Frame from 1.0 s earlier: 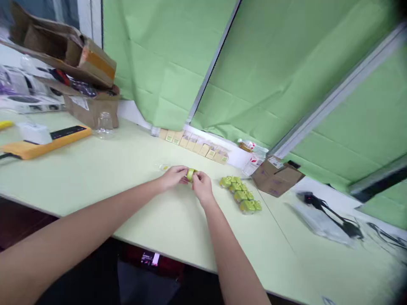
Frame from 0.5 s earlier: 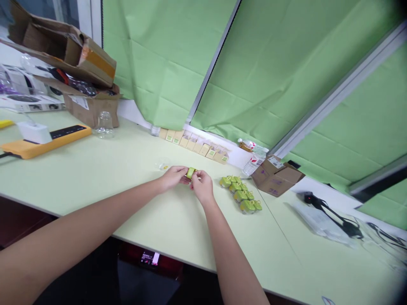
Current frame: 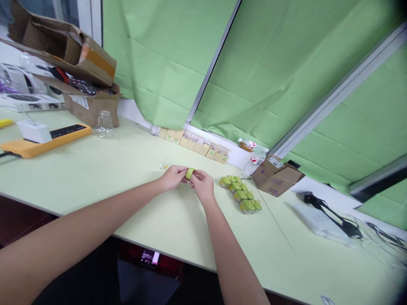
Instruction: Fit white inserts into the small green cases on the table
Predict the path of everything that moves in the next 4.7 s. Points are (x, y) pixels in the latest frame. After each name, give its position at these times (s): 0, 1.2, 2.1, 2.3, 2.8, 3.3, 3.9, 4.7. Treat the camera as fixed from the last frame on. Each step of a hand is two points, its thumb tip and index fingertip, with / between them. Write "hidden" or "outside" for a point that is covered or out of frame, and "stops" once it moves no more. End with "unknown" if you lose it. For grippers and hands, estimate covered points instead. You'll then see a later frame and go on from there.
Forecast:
left hand: (192, 171)/(195, 173) (194, 170)/(189, 170) (194, 174)/(190, 169) (194, 175)/(190, 170) (191, 169)/(189, 171) (189, 168)/(186, 170) (189, 168)/(188, 172) (190, 171)/(188, 174)

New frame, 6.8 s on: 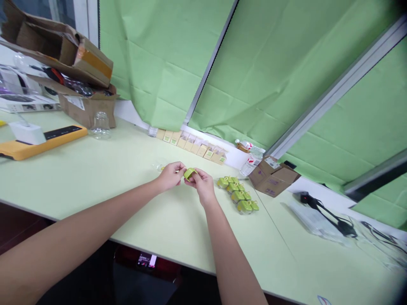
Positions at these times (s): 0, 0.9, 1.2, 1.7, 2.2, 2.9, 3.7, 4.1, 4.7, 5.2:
small green case: (189, 174) (182, 165) (183, 169) stops
white insert: hidden (192, 180) (195, 179) (192, 174) (193, 171) (192, 171) (190, 171) stops
left hand: (189, 169)/(186, 173) (180, 162)/(178, 168) (182, 166)/(179, 170) (183, 167)/(180, 171) (183, 167)/(180, 170) (183, 165)/(180, 169) (183, 163)/(180, 167) (184, 164)/(180, 169) (183, 165)/(179, 168) (185, 167)/(180, 169)
right hand: (192, 171)/(190, 170) (196, 179)/(200, 172) (194, 182)/(194, 174) (191, 177)/(195, 170) (189, 175)/(197, 169) (194, 173)/(196, 168) (189, 173)/(192, 169) (187, 173)/(190, 169) stops

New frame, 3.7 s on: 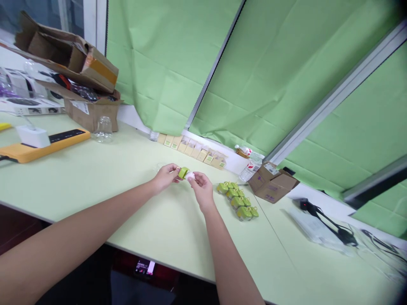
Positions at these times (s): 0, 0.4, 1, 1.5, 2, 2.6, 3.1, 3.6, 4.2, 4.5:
left hand: (184, 168)/(181, 172) (185, 169)/(180, 173) (184, 169)/(179, 173) (185, 172)/(180, 174) (185, 168)/(187, 170) (185, 169)/(185, 171) (185, 169)/(185, 171) (185, 170)/(186, 171) (186, 170)/(188, 174) (187, 171)/(189, 175)

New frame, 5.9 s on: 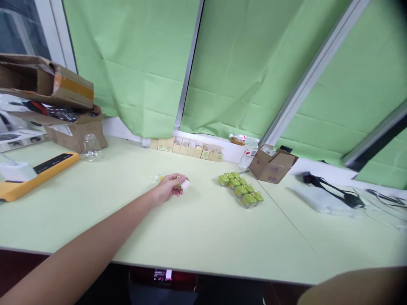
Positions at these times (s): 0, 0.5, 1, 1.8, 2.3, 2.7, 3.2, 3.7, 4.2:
small green case: hidden (181, 185) (181, 179) (188, 177) (189, 176) (193, 177) (181, 180) (179, 183) (179, 184)
clear plastic case base: (158, 179) (158, 179) (158, 179) (158, 179) (158, 179) (161, 174) (179, 187) (179, 188) (180, 190)
left hand: (187, 177)/(187, 180) (188, 177)/(188, 180) (189, 181)/(185, 178) (187, 179)/(182, 174) (182, 177)/(181, 177) (167, 179)/(164, 166) (182, 194)/(182, 182) (182, 194)/(183, 182) (183, 187)/(184, 177)

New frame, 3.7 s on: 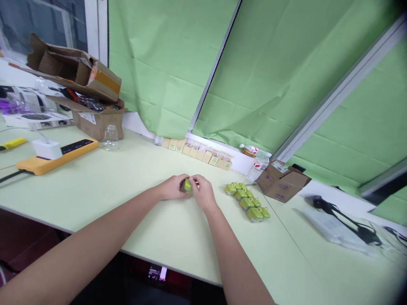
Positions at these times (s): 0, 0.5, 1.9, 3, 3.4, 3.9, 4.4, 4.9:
small green case: (188, 185) (187, 186) (157, 161) stops
clear plastic case base: (186, 190) (188, 192) (156, 164) stops
small green case: (230, 189) (230, 189) (199, 186) (203, 181) (198, 188) (197, 186) (192, 177) (195, 177)
white insert: hidden hidden hidden (200, 184) (197, 192) (198, 191) (195, 181) (196, 181)
clear plastic case base: hidden hidden (199, 191) (188, 187) (182, 183) (175, 177) hidden hidden
left hand: (188, 197)/(190, 185) (190, 189)/(192, 179) (158, 162)/(157, 158) (190, 192)/(189, 184) (184, 181)/(187, 169) (194, 194)/(201, 184) (190, 184)/(195, 175) (192, 183)/(200, 170)
right hand: (192, 180)/(189, 181) (190, 182)/(188, 184) (204, 182)/(199, 181) (206, 177)/(207, 177) (200, 182)/(201, 181) (198, 176)/(199, 181) (190, 179)/(190, 178) (191, 179)/(190, 179)

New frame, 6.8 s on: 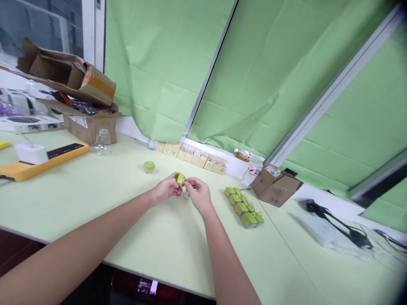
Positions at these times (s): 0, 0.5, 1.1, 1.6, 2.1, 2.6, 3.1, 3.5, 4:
small green case: (180, 179) (184, 180) (184, 183) (185, 184) (194, 185) (178, 199) (178, 199) (178, 199) (179, 196)
left hand: (178, 187)/(183, 180) (185, 180)/(186, 179) (186, 185)/(188, 183) (185, 184)/(185, 188) (177, 173)/(175, 176) (178, 171)/(176, 175) (184, 181)/(183, 185) (186, 182)/(185, 185) (182, 202)/(185, 188)
right hand: (186, 182)/(184, 181) (191, 179)/(190, 180) (189, 181)/(188, 183) (184, 182)/(185, 180) (196, 181)/(192, 181) (184, 192)/(181, 188) (184, 186)/(180, 180) (183, 185)/(180, 180) (193, 180)/(193, 180)

